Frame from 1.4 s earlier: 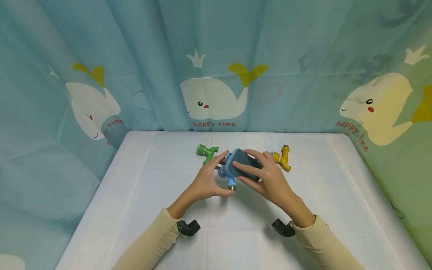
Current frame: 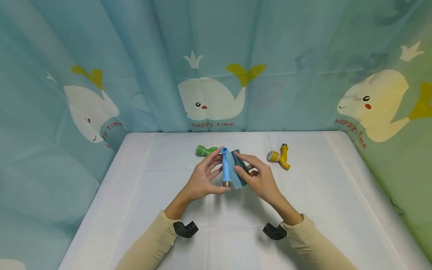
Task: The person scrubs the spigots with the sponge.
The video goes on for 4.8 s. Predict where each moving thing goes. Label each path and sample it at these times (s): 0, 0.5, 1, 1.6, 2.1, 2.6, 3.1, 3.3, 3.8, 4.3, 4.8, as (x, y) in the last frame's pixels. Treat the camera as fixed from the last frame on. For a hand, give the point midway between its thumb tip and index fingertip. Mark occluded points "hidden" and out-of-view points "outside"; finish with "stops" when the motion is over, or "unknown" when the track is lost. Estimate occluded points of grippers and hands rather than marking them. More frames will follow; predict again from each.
blue spigot: (225, 167) (223, 168) (220, 163) (222, 168) (225, 172) (219, 163) (219, 161) (218, 158) (213, 161) (213, 168) (210, 164)
blue sponge with dark scouring side: (239, 169) (243, 170) (236, 170) (242, 168) (241, 166) (241, 166) (243, 162) (240, 164) (254, 162) (257, 165) (259, 167)
left hand: (225, 168) (222, 168) (219, 163) (221, 169) (224, 174) (219, 162) (218, 159) (217, 157) (203, 154) (211, 162) (205, 156)
right hand: (237, 162) (237, 164) (229, 170) (234, 163) (236, 162) (236, 161) (235, 161) (235, 163) (250, 160) (253, 162) (255, 164)

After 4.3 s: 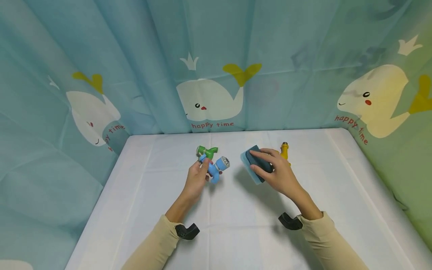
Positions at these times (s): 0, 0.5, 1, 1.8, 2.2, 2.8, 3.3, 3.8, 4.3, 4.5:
blue spigot: (213, 168) (210, 164) (210, 164) (214, 166) (215, 162) (215, 162) (215, 162) (215, 163) (218, 166) (225, 176)
blue sponge with dark scouring side: (256, 164) (258, 166) (255, 167) (240, 164) (236, 169) (236, 167) (242, 162) (239, 167) (247, 166) (238, 167)
left hand: (210, 162) (205, 156) (214, 160) (219, 161) (218, 159) (218, 159) (218, 158) (219, 158) (221, 164) (225, 168)
right hand: (252, 161) (255, 162) (251, 164) (234, 165) (235, 167) (234, 167) (236, 164) (235, 166) (243, 166) (235, 170)

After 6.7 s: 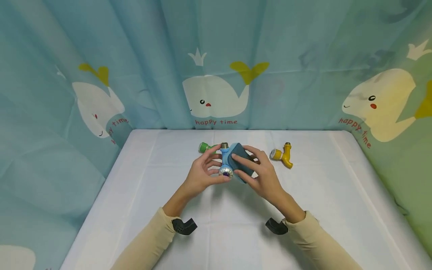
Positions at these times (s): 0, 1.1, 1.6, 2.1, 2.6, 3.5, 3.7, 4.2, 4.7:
blue spigot: (225, 161) (224, 173) (224, 172) (223, 162) (222, 165) (214, 164) (212, 161) (214, 163) (220, 163)
blue sponge with dark scouring side: (241, 162) (237, 159) (237, 156) (254, 143) (263, 153) (267, 158) (268, 158) stops
left hand: (225, 161) (228, 168) (230, 169) (225, 160) (221, 155) (212, 152) (213, 153) (218, 163) (215, 154)
right hand: (235, 165) (231, 168) (231, 167) (246, 153) (258, 162) (262, 164) stops

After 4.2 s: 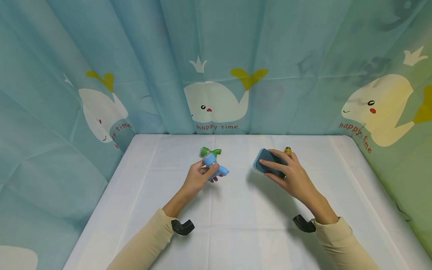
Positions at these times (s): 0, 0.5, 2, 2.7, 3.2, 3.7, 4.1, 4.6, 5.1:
blue spigot: (215, 167) (220, 167) (220, 160) (212, 153) (214, 151) (216, 154) (216, 158) (222, 175) (226, 180)
blue sponge with dark scouring side: (269, 164) (268, 165) (238, 170) (234, 164) (235, 159) (240, 157) (242, 155) (240, 175) (240, 168)
left hand: (219, 166) (215, 157) (221, 163) (215, 155) (209, 149) (209, 148) (212, 155) (223, 174) (224, 180)
right hand: (264, 170) (263, 170) (233, 169) (228, 167) (237, 153) (242, 150) (240, 149) (234, 167) (239, 158)

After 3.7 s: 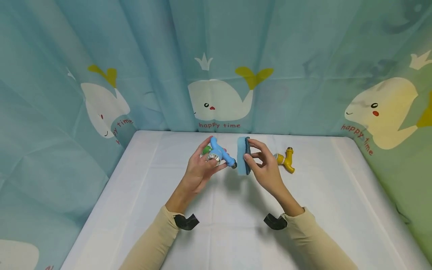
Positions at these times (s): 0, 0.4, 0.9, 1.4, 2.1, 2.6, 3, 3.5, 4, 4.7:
blue spigot: (220, 153) (218, 157) (225, 175) (229, 180) (236, 162) (255, 153) (259, 153) (252, 152) stops
green spigot: (207, 150) (207, 150) (207, 150) (207, 150) (207, 150) (207, 150) (207, 150) (207, 150) (216, 156) (227, 152)
blue sponge with dark scouring side: (244, 156) (246, 154) (244, 175) (243, 167) (278, 168) (306, 173) (304, 175) (301, 179) (300, 182) (292, 184)
left hand: (213, 146) (216, 154) (226, 173) (228, 178) (239, 162) (257, 153) (260, 153) (224, 152) (214, 160) (220, 149)
right hand: (246, 149) (244, 148) (238, 166) (242, 158) (279, 160) (307, 165) (308, 165) (303, 172) (301, 174) (292, 176)

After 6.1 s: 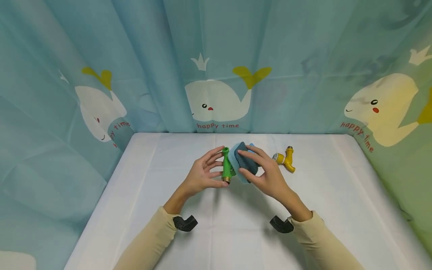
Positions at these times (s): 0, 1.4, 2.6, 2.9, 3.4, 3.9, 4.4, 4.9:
green spigot: (227, 166) (221, 167) (218, 164) (218, 163) (218, 165) (220, 173) (223, 181) (224, 175)
blue sponge with dark scouring side: (243, 162) (242, 160) (236, 173) (235, 170) (235, 173) (236, 169) (236, 162) (242, 154)
left hand: (226, 165) (221, 164) (226, 169) (226, 168) (224, 169) (225, 172) stops
right hand: (238, 165) (237, 162) (230, 166) (229, 169) (229, 175) (230, 178) (232, 171) (235, 164)

